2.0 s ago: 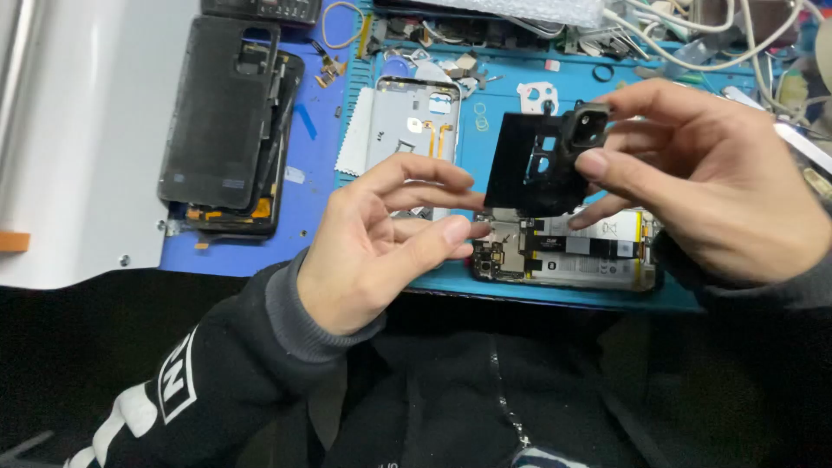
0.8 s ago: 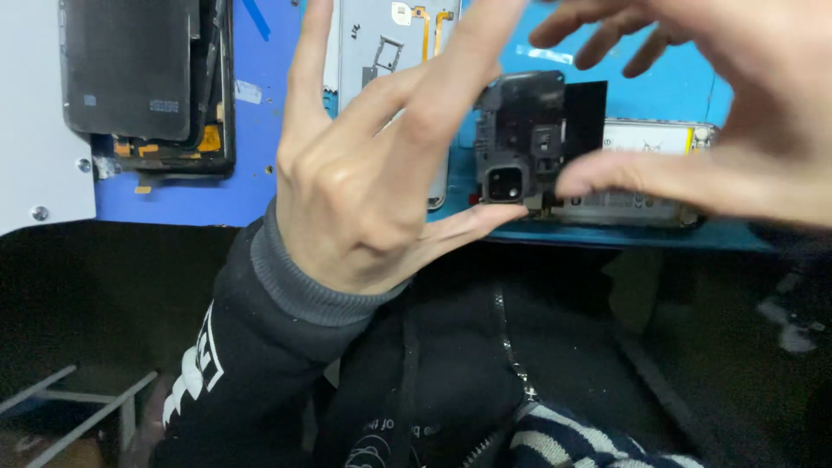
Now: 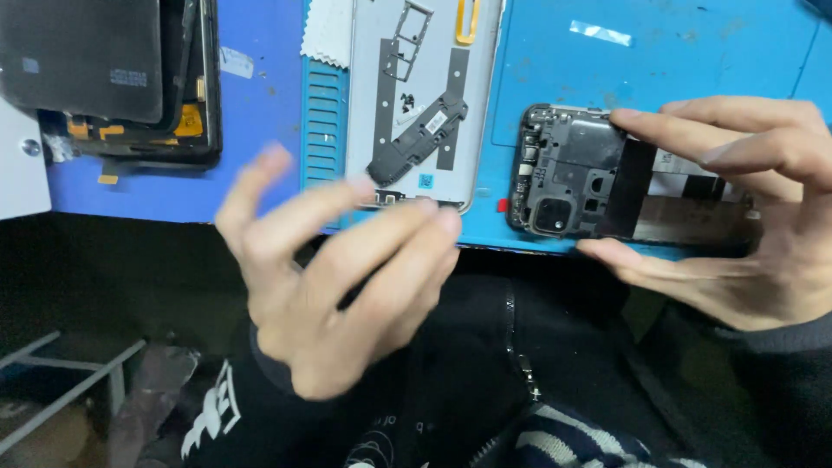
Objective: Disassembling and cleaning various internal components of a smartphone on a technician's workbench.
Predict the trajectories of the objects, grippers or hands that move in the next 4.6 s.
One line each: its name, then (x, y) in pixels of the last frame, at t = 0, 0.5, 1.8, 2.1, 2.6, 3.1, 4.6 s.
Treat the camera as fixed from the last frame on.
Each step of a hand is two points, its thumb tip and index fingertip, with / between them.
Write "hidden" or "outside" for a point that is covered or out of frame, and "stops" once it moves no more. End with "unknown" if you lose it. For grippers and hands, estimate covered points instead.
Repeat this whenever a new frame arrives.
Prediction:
black motherboard cover with camera lens: (588, 175) (644, 170) (640, 183) (656, 181) (583, 188) (587, 186) (590, 185)
left hand: (453, 244)/(446, 215) outside (520, 458)/outside (532, 464)/outside (539, 456)/(542, 460) (526, 453)/outside (540, 465)/(535, 464)
right hand: (599, 247)/(665, 128) (648, 239)/(681, 110) (647, 257)/(690, 121) (656, 255)/(706, 117) (596, 254)/(665, 158) (600, 257)/(639, 153) (605, 262)/(629, 145)

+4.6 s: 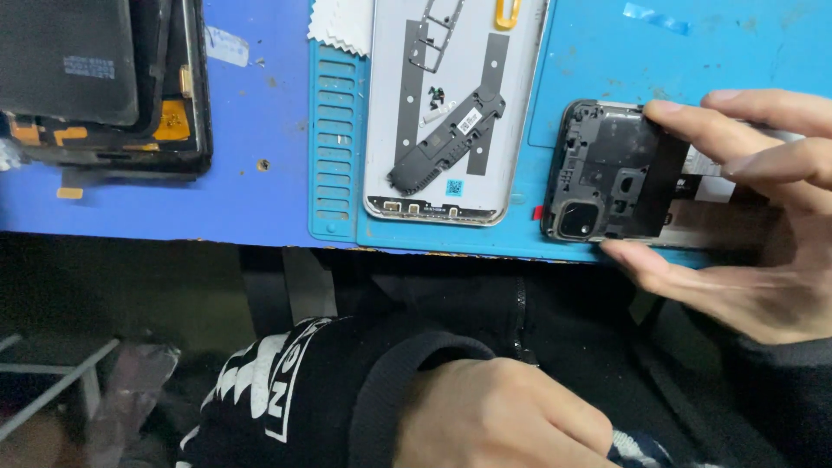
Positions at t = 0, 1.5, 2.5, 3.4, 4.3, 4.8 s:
left hand: outside outside outside stops
right hand: (627, 256)/(669, 132) (625, 250)/(683, 143) (627, 254)/(707, 134) (626, 255)/(711, 141) (630, 247)/(720, 128) (632, 247)/(726, 126)

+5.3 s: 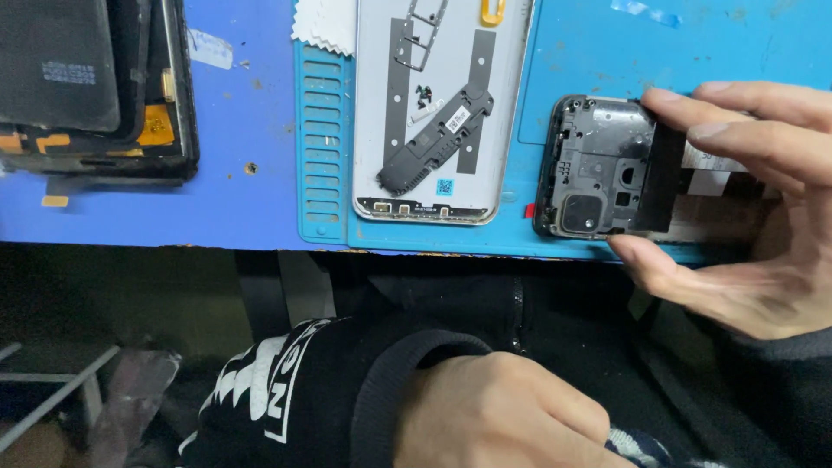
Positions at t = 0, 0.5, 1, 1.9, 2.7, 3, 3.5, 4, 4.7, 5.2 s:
black motherboard cover with camera lens: (616, 168) (615, 167) (612, 166) (588, 211) (607, 180) (587, 171) (587, 187) (588, 185) (588, 183) (642, 180)
right hand: (626, 246)/(712, 123) (625, 244)/(714, 119) (617, 240)/(703, 127) (594, 260)/(666, 162) (608, 232)/(685, 119) (591, 228)/(663, 134) (590, 247)/(661, 150) (595, 245)/(666, 149) (594, 246)/(669, 148) (634, 246)/(730, 146)

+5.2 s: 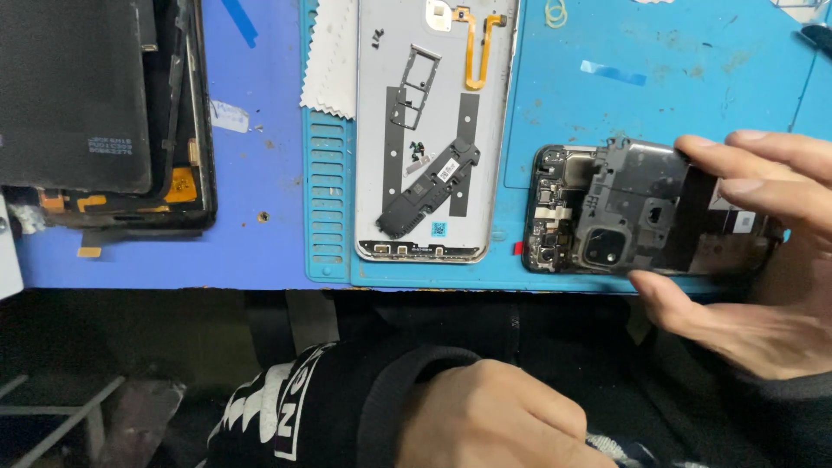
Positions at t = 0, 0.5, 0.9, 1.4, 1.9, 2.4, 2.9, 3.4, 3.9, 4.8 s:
black motherboard cover with camera lens: (645, 207) (604, 213) (594, 212) (598, 216) (674, 215) (612, 246) (616, 208) (615, 213) (491, 192) (606, 224)
left hand: outside outside outside outside (572, 452)/(607, 449) (633, 315)/(608, 194) (609, 276)/(616, 144) (592, 287)/(611, 130) (533, 305)/(453, 146) (569, 303)/(554, 120)
right hand: (640, 270)/(731, 176) (610, 279)/(696, 176) (597, 275)/(677, 174) (610, 282)/(689, 183) (667, 283)/(755, 167) (611, 306)/(684, 211) (633, 307)/(672, 258) (742, 284)/(764, 256) (756, 242)/(759, 222) (746, 225)/(747, 206)

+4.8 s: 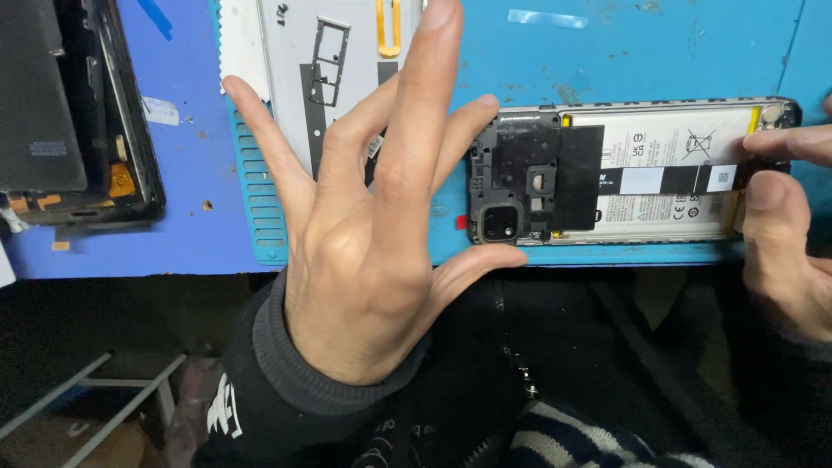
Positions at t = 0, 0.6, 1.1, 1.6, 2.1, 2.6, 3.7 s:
black motherboard cover with camera lens: (533, 178) (496, 168) (517, 185) (533, 184) stops
left hand: (516, 267)/(451, 66) (484, 266)/(391, 92) (502, 264)/(421, 90) (517, 259)/(418, 98) (522, 268)/(442, 103) (528, 271)/(435, 98) (513, 276)/(443, 117)
right hand: (748, 181)/(754, 158) (754, 176)/(761, 153) (771, 179)/(774, 148) (783, 190)/(763, 175) (777, 185)/(767, 153) (773, 185)/(771, 160) (766, 188)/(762, 162)

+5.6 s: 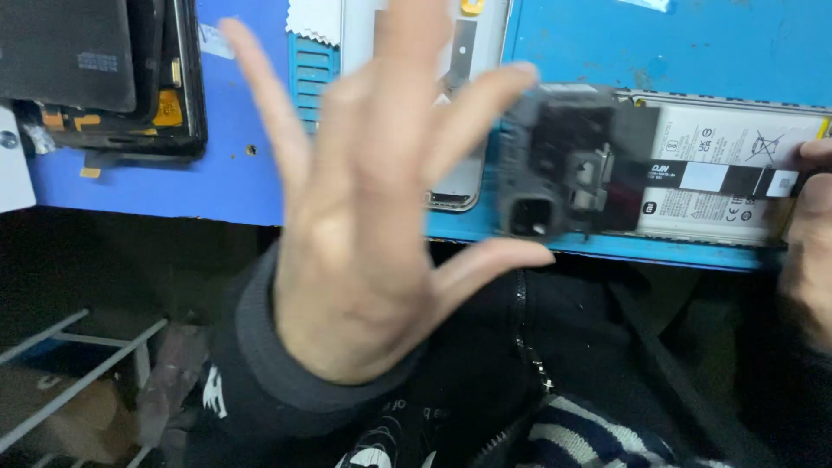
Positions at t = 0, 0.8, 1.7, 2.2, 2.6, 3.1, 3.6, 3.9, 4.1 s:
black motherboard cover with camera lens: (575, 165) (594, 168) (610, 166) (643, 215) (258, 151) (208, 181) (227, 17) outside outside
left hand: (519, 240)/(418, 50) (536, 243)/(526, 98) (537, 240)/(611, 45) (575, 217)/(657, 164) (249, 203)/(71, 127) (215, 212)/(17, 131) (222, 71)/outside outside outside
right hand: (829, 196)/(795, 193) (793, 209)/(757, 218) (771, 210)/(780, 180) (765, 210)/(774, 184) (765, 202)/(789, 163) (600, 232)/(583, 174) (626, 226)/(586, 177) (582, 233)/(604, 174) (587, 234)/(610, 175)

